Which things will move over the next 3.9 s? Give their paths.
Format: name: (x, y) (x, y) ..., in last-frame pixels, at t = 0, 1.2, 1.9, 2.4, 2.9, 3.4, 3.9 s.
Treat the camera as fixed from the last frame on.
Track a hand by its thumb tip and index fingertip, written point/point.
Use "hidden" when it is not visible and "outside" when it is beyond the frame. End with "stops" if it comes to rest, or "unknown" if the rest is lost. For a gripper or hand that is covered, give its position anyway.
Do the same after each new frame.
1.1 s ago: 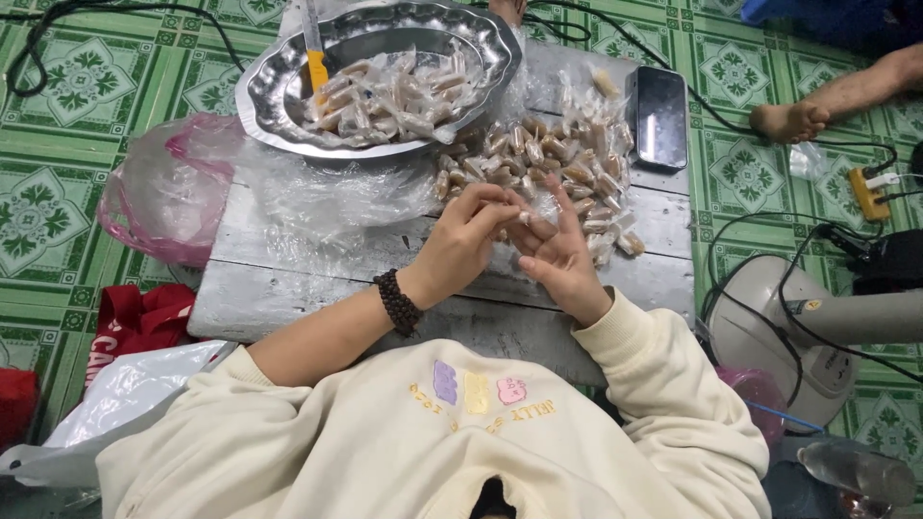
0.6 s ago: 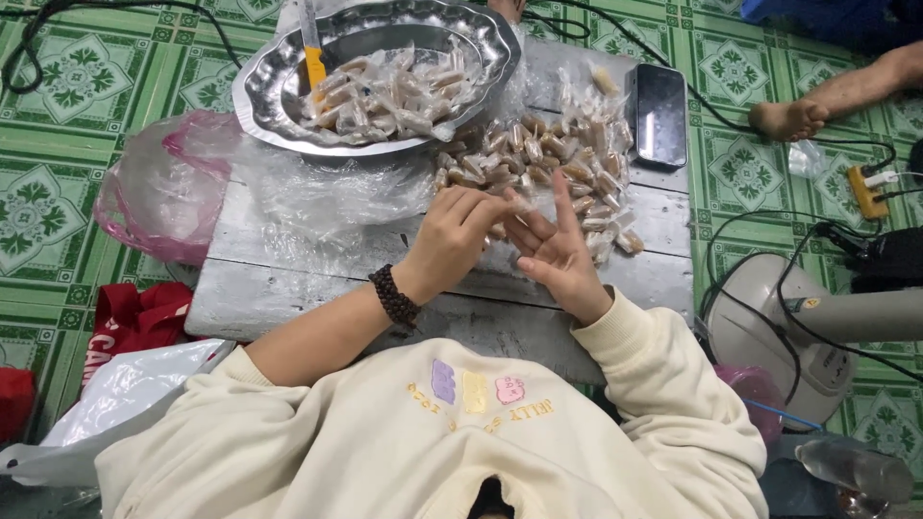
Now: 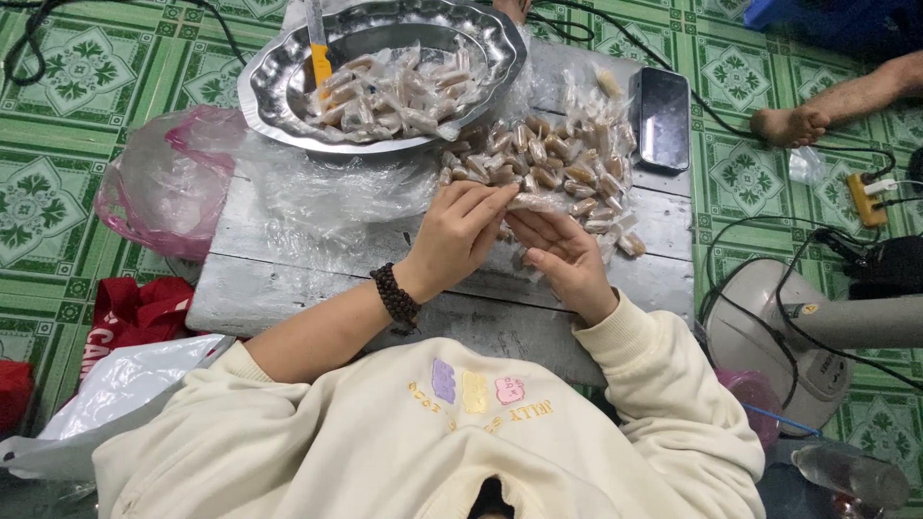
small candy in clear plastic wrapper: (535, 202) (536, 237) (540, 241) (539, 250) (535, 251) (532, 250) (526, 253)
left hand: (505, 208)/(522, 185) (521, 245)/(521, 237) (524, 248)/(526, 239) (523, 264)/(528, 243) (522, 261)/(528, 242) (521, 263)/(533, 242) (512, 239)/(511, 267)
right hand: (531, 256)/(536, 202) (560, 225)/(553, 254) (557, 226)/(561, 260) (557, 226)/(551, 263) (553, 228)/(543, 265) (559, 228)/(544, 263) (536, 250)/(524, 237)

